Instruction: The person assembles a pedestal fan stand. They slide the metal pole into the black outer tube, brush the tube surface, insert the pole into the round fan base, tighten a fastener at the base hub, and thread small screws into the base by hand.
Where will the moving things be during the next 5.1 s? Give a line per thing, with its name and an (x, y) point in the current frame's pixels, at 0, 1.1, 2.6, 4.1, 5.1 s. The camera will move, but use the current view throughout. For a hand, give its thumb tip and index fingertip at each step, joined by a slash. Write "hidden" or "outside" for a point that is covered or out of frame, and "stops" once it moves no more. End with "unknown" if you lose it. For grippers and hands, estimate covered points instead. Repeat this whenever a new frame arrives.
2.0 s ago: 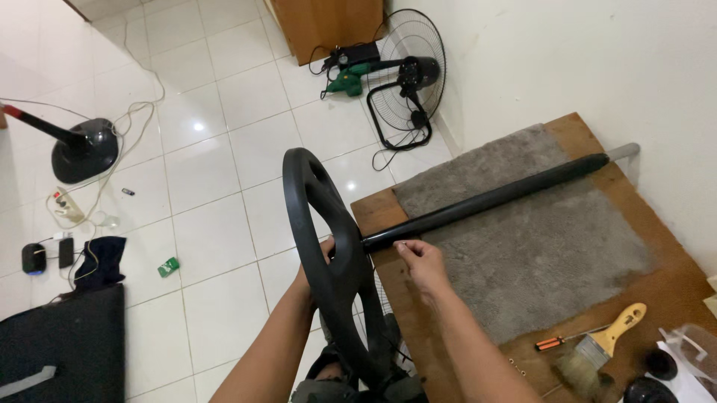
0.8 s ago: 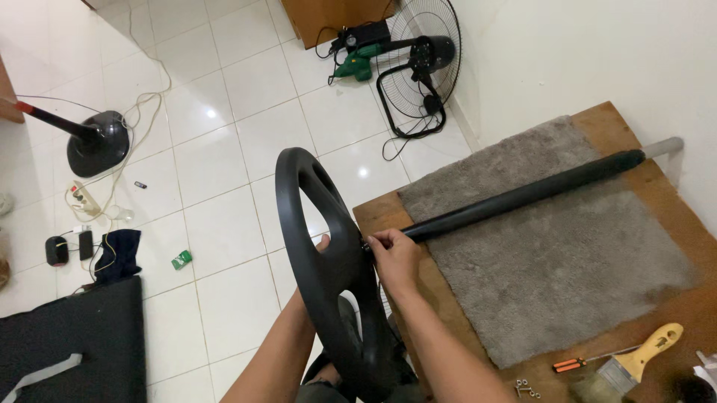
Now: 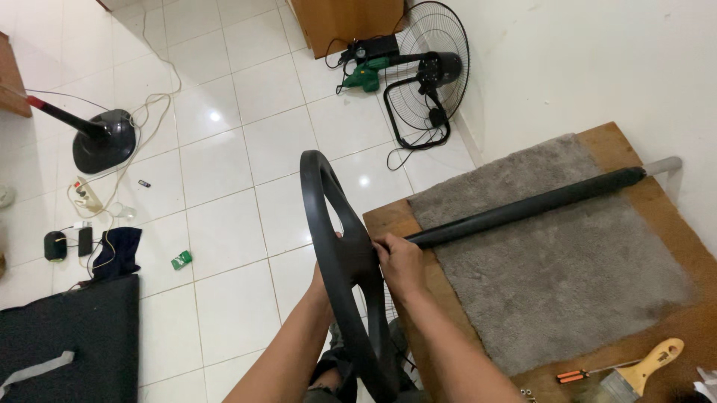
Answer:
left hand: (340, 232)/(358, 238) (355, 244)/(363, 249) (351, 245)/(358, 245) (354, 237)/(373, 238) (355, 244)/(367, 245)
right hand: (375, 243)/(376, 240) (383, 248)/(383, 244) (386, 254)/(384, 248) (388, 248)/(383, 240) (381, 251)/(382, 241)

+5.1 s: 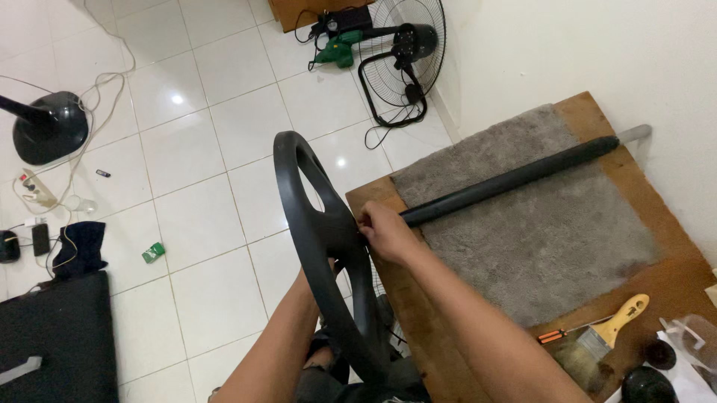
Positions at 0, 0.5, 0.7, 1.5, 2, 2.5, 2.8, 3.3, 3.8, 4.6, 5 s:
black round fan base: (333, 244) (333, 246) (329, 247) (326, 253) (328, 254) (330, 255) (332, 255) (331, 263) (334, 258) (337, 249) (344, 249)
left hand: (338, 224)/(350, 224) (339, 225)/(347, 223) (336, 230)/(344, 227) (342, 243)/(344, 239) (348, 239)/(349, 235) (351, 233)/(359, 230) (356, 230)/(361, 225) (356, 251)/(359, 248) (362, 237)/(366, 242) (365, 222)/(369, 223) (366, 234)/(354, 227)
right hand: (364, 229)/(365, 220) (368, 238)/(362, 226) (389, 227)/(387, 218) (376, 235)/(374, 229) (365, 231)/(363, 221) (362, 238)/(361, 225) (366, 234)/(362, 230) (365, 236)/(363, 231) (364, 233)/(361, 227) (370, 238)/(365, 217) (381, 232)/(384, 219)

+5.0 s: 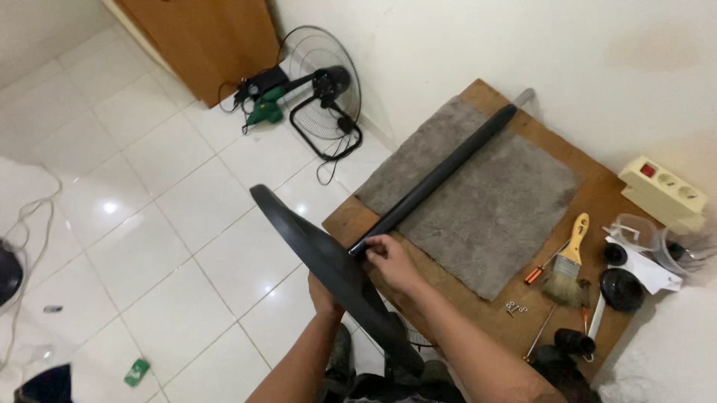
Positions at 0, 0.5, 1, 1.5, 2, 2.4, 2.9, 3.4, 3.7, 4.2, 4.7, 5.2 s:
small silver nut: hidden hidden hidden hidden hidden hidden hidden hidden (569, 244) (514, 373) (371, 375) (377, 328)
left hand: (347, 252)/(335, 251) (363, 266)/(348, 257) (303, 268)/(309, 270) (542, 297)/(543, 248) (480, 296)/(479, 276) (477, 291)/(476, 275) (476, 292)/(474, 273) (516, 246)/(515, 206) (474, 185)/(483, 152) (247, 190)/(259, 190) (254, 285)/(259, 273) (290, 287)/(293, 277)
right hand: (360, 247)/(358, 235) (483, 287)/(489, 281) (511, 322)/(517, 317) (551, 335)/(556, 330) (551, 334)/(552, 331) (535, 315)/(533, 313) (535, 313)/(534, 304) (551, 280)/(561, 283) (567, 244)/(575, 235) (521, 386)/(526, 378) (375, 383)/(379, 375) (385, 340)/(386, 338)

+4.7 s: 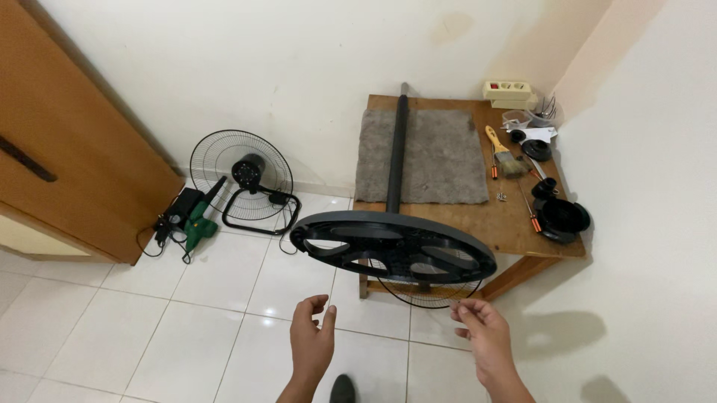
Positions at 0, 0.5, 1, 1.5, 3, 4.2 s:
black round fan base: (392, 246) (392, 246) (408, 224) (410, 205) stops
black tube with metal pole: (398, 154) (398, 154) (400, 142) (403, 121) hidden hidden
small silver nut: (456, 308) (434, 273) (413, 241) (406, 236) (391, 224) (384, 222)
left hand: (331, 308)/(325, 301) (359, 287)/(359, 275) (398, 233)/(389, 206) (404, 216)/(404, 190) (387, 211)/(389, 186) (387, 211)/(388, 187)
right hand: (464, 308)/(461, 304) (441, 289)/(440, 290) (415, 242)/(415, 238) (406, 239)/(407, 234) (395, 226)/(395, 227) (387, 223)/(393, 227)

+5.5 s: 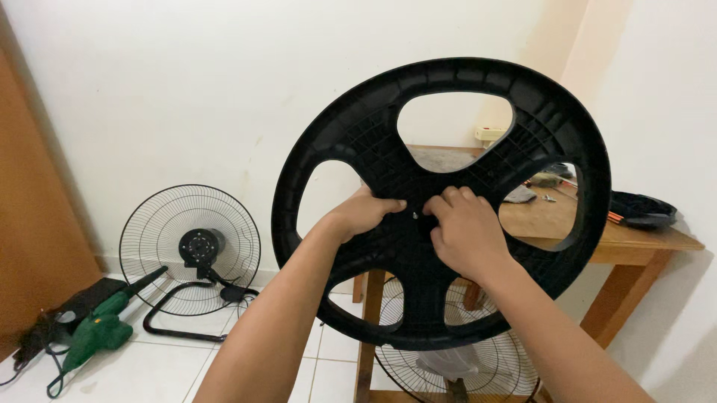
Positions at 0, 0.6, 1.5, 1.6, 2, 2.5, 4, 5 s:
left hand: (407, 204)/(400, 186) (405, 206)/(409, 196) (410, 201)/(402, 177) (409, 203)/(400, 181) (416, 255)/(412, 236) (404, 238)/(415, 211) (400, 243)/(408, 218) (403, 244)/(410, 214)
right hand: (437, 230)/(430, 213) (429, 231)/(416, 216) (433, 229)/(428, 209) (435, 233)/(426, 210) (431, 230)/(432, 212) (430, 228)/(429, 213) (423, 236)/(420, 213) (423, 242)/(419, 215)

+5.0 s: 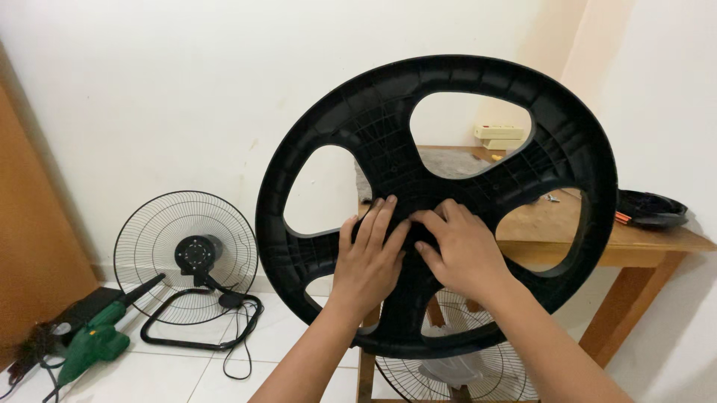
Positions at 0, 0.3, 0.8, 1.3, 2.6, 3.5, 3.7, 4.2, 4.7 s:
left hand: (399, 250)/(406, 218) (400, 250)/(405, 217) (400, 254)/(405, 215) (389, 236)/(387, 228) (400, 205)/(404, 201) (402, 204)/(404, 196) (401, 204)/(401, 200) (401, 204)/(402, 195) (402, 203)/(404, 195)
right hand: (420, 247)/(416, 219) (421, 247)/(416, 219) (418, 245)/(424, 220) (409, 227)/(416, 222) (407, 226)/(403, 218) (419, 235)/(421, 217) (423, 233)/(424, 215) stops

